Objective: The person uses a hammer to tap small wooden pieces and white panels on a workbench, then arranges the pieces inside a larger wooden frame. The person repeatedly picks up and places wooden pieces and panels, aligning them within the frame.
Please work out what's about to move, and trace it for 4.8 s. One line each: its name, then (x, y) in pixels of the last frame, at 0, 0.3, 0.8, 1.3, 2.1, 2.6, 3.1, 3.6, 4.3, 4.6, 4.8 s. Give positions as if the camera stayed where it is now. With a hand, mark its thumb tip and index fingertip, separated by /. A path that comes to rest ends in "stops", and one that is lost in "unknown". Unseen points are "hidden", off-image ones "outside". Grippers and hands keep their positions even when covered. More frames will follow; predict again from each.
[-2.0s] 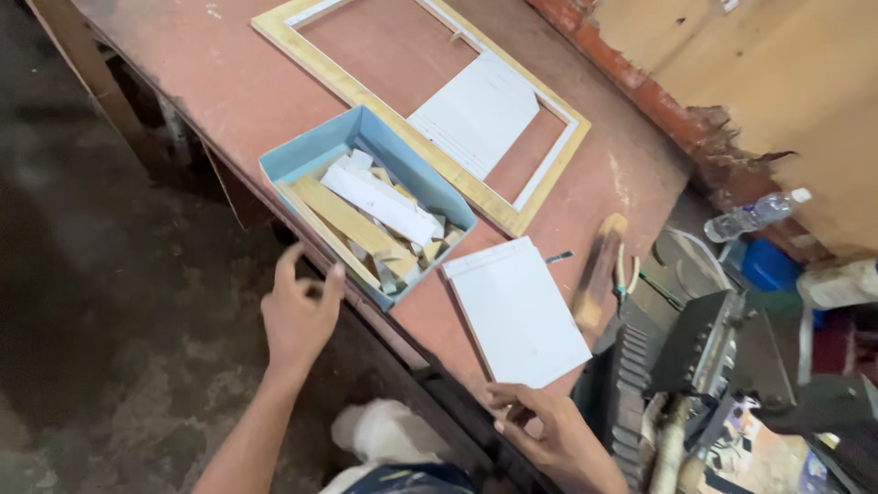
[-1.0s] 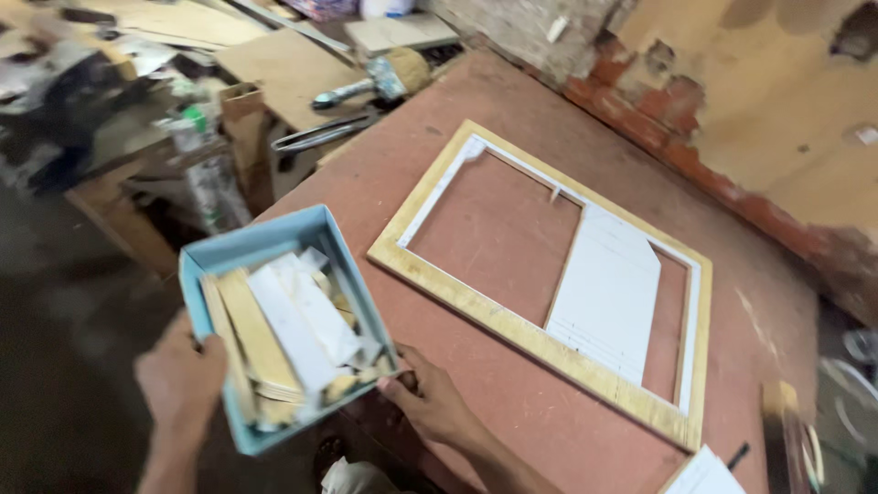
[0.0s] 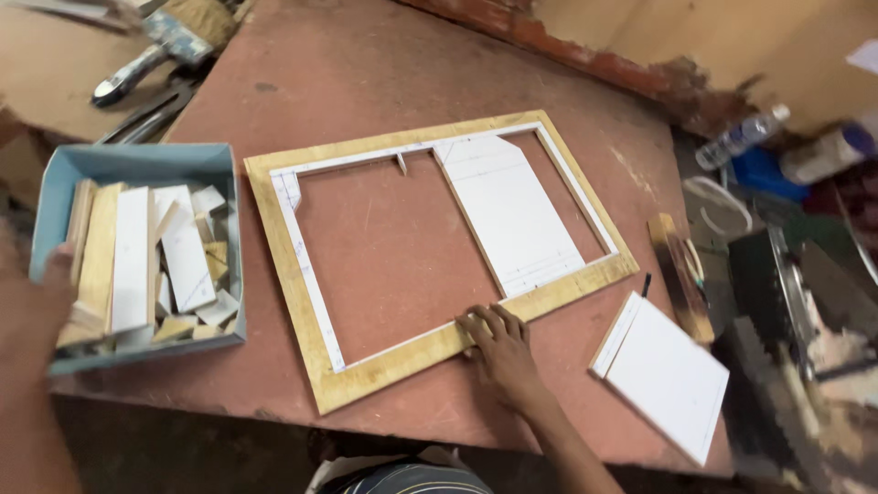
light blue cardboard box of wood pieces: (140, 254) (182, 277) stops
large wooden frame with white inner border: (439, 247) (452, 257) (458, 257) (458, 257) (458, 257) (458, 257) (461, 257) (458, 258) (469, 245) (472, 239) (485, 254)
white slat with diagonal corner marks: (184, 247) (210, 274) stops
left hand: (65, 263)/(17, 249) (329, 475)/(325, 466) outside outside outside/(471, 491) outside/(452, 484) (395, 396)/(372, 375) (430, 416)/(410, 391) (461, 369)/(445, 335) (476, 397)/(456, 356) (480, 406)/(470, 366)
right hand: (471, 353)/(462, 317) (480, 365)/(470, 327) (497, 376)/(491, 335) (549, 384)/(551, 347) (563, 401)/(563, 357) (574, 417)/(574, 374) (558, 346)/(569, 315) (551, 317)/(569, 289) (569, 328)/(576, 306) (613, 367)/(618, 351) (666, 393)/(675, 382)

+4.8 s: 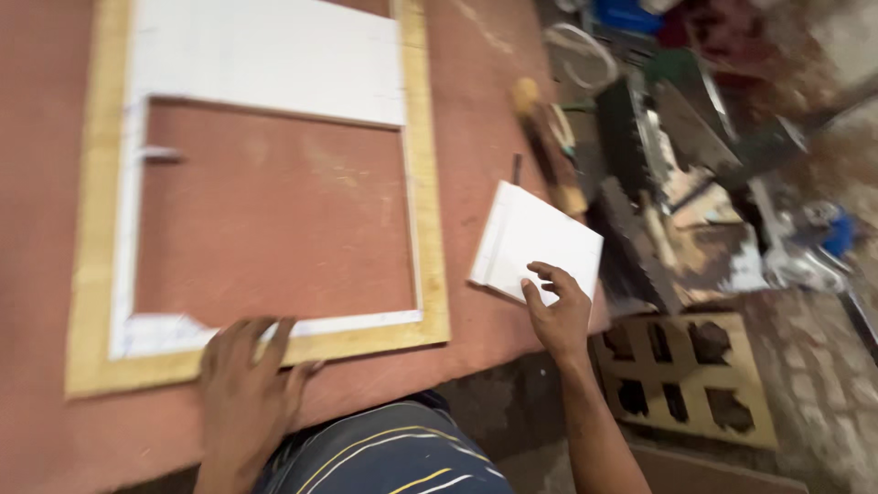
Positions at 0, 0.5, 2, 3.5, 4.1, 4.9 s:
square white panel: (543, 251) (534, 251) (481, 287) (329, 269) (314, 270) (302, 273)
short narrow white-faced strip: (488, 233) (488, 233) (366, 293) (24, 415) (210, 307) (284, 285)
left hand: (312, 365)/(285, 323) (420, 367)/(414, 315) (373, 315)/(379, 296) (86, 394)/(96, 377) (222, 338)/(206, 334) (296, 336)/(262, 299)
right hand: (527, 280)/(535, 266) (572, 293)/(596, 280) (541, 311)/(538, 286) (380, 300)/(388, 271) (381, 349)/(411, 286) (362, 338)/(361, 306)

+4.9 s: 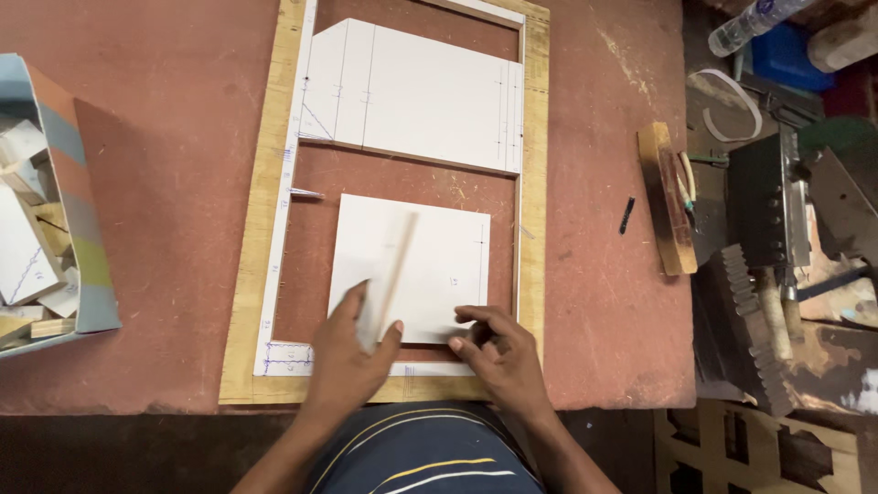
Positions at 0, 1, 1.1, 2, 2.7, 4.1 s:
square white panel: (412, 268) (410, 267) (411, 263) (431, 266) (421, 267) (428, 282)
short narrow white-faced strip: (394, 274) (500, 276) (501, 272) (510, 274) stops
left hand: (395, 324)/(373, 283) (376, 305)/(344, 248) (382, 318)/(353, 259) (474, 279)/(479, 227) (513, 261)/(511, 216) outside
right hand: (451, 341)/(455, 310) (489, 321)/(508, 296) (494, 313)/(514, 290) (518, 314)/(534, 269) (510, 344)/(518, 311) (531, 302)/(540, 287)

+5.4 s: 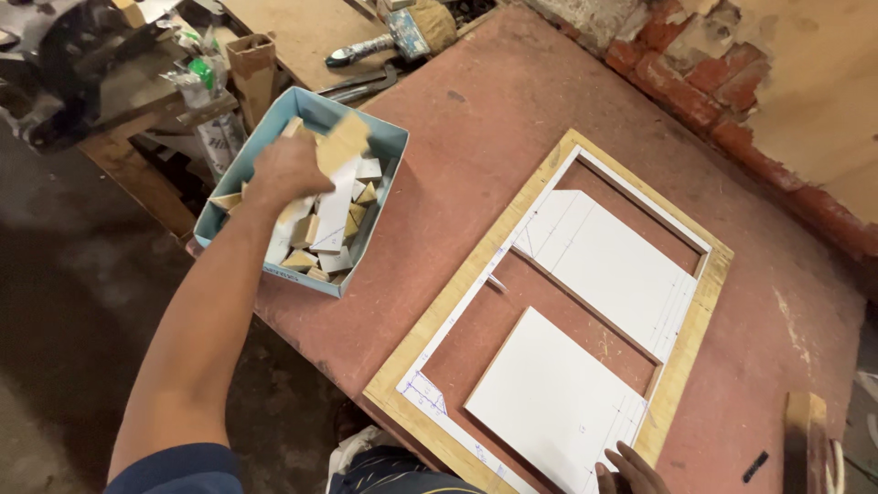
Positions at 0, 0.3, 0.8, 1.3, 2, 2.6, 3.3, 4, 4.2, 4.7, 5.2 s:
white slat with diagonal corner marks: (335, 209) (336, 212) (356, 91) (539, 363) (594, 418) (591, 399) (505, 325) (516, 335) (520, 341) (546, 345) (556, 345)
long thin white-faced wooden strip: hidden hidden (327, 77) (416, 230) (507, 387) (492, 386) (426, 407) (444, 402) stops
flat wooden slat with one white face: hidden hidden (276, 65) (508, 324) (495, 370) (475, 362) (413, 388) (430, 388) (433, 385) (435, 382) (428, 374)
flat wooden slat with one white face: hidden hidden (300, 74) (521, 337) (503, 383) (487, 377) (422, 399) (440, 397) (442, 394) (443, 394) (437, 387)
left hand: (327, 185)/(311, 152) (359, 179)/(325, 137) (339, 87)/(298, 31) (550, 344)/(519, 302) (526, 378)/(513, 330) (502, 371)/(487, 308) (446, 381)/(424, 327) (463, 381)/(449, 327) (465, 380)/(453, 325) (468, 382)/(458, 326) (466, 372)/(458, 322)
right hand: (598, 459)/(611, 450) (598, 465)/(610, 458) (605, 469)/(614, 458) (562, 453)/(577, 414) (597, 450)/(615, 418) (574, 437)/(612, 408) (513, 344)/(495, 291) (495, 344)/(525, 303) (496, 343)/(524, 305) (460, 412)/(502, 328) (464, 408)/(494, 343)

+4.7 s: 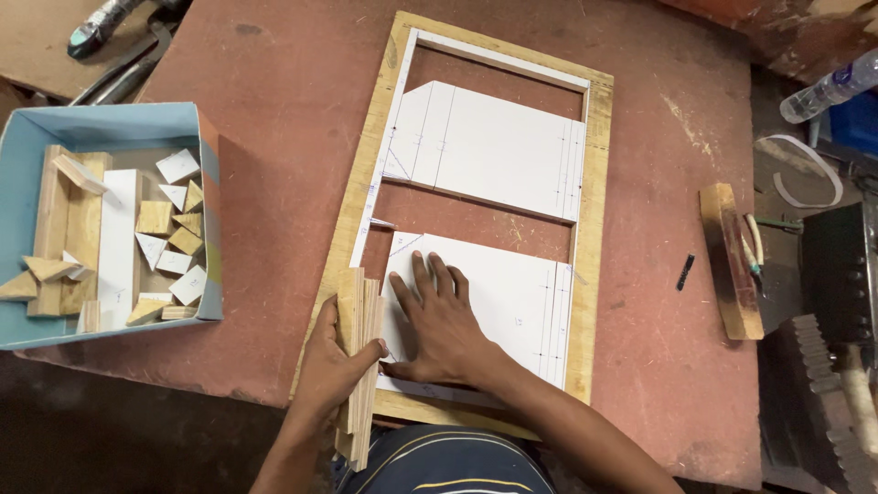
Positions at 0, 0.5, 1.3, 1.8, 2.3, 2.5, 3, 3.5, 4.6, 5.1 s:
white slat with diagonal corner marks: (399, 295) (398, 295) (391, 296) (397, 269) stops
long thin white-faced wooden strip: (370, 370) (362, 370) (356, 372) (417, 329) (515, 336) (523, 335) (502, 349) (511, 345) (533, 337) (534, 333)
flat wooden slat with one white face: (350, 360) (338, 356) (336, 363) (390, 318) (431, 326) (427, 329) (405, 320) (429, 319) (442, 318) (442, 318)
flat wooden slat with one white face: (361, 368) (351, 365) (348, 370) (406, 325) (487, 328) (482, 331) (466, 326) stops
left hand: (382, 344)/(353, 292) (375, 336)/(350, 289) (369, 345)/(336, 298) (418, 306)/(401, 270) (456, 327)/(451, 290) (450, 332)/(438, 283) (430, 321)/(399, 271) (431, 339)/(421, 294) (434, 334)/(431, 302) (436, 334)/(433, 303)
right hand: (391, 372)/(399, 272) (390, 369)/(395, 291) (401, 272)/(418, 229) (417, 363)/(421, 316) (499, 351)/(505, 328) (497, 354)/(527, 328) (499, 351)/(518, 326) (515, 338)/(511, 315) (545, 318)/(513, 309) (548, 320)/(517, 310)

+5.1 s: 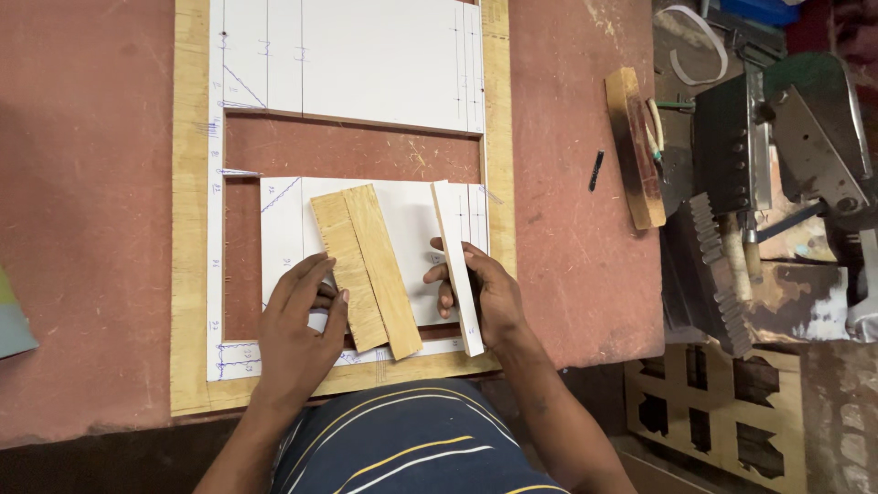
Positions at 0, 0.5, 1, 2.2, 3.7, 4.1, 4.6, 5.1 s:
long thin white-faced wooden strip: (457, 268) (459, 268) (449, 235) (448, 252) stops
flat wooden slat with one white face: (348, 270) (348, 270) (348, 270) (337, 280) (322, 281) (341, 295) (359, 281) (359, 284)
flat wooden slat with one white face: (383, 272) (383, 272) (383, 272) (411, 267) (364, 283) (373, 306) (365, 309) (360, 319)
left hand: (343, 294)/(333, 259) (343, 295)/(333, 261) (353, 308)/(337, 261) (327, 361)/(309, 284) (358, 353)/(326, 281) (328, 372)/(338, 288) (325, 346)/(292, 269) (297, 355)/(271, 278)
right hand: (470, 253)/(435, 245) (446, 266)/(438, 250) (422, 280)/(438, 240) (445, 346)/(421, 293) (378, 300)/(355, 259) (394, 331)/(373, 252) (392, 343)/(415, 260) (412, 341)/(435, 272)

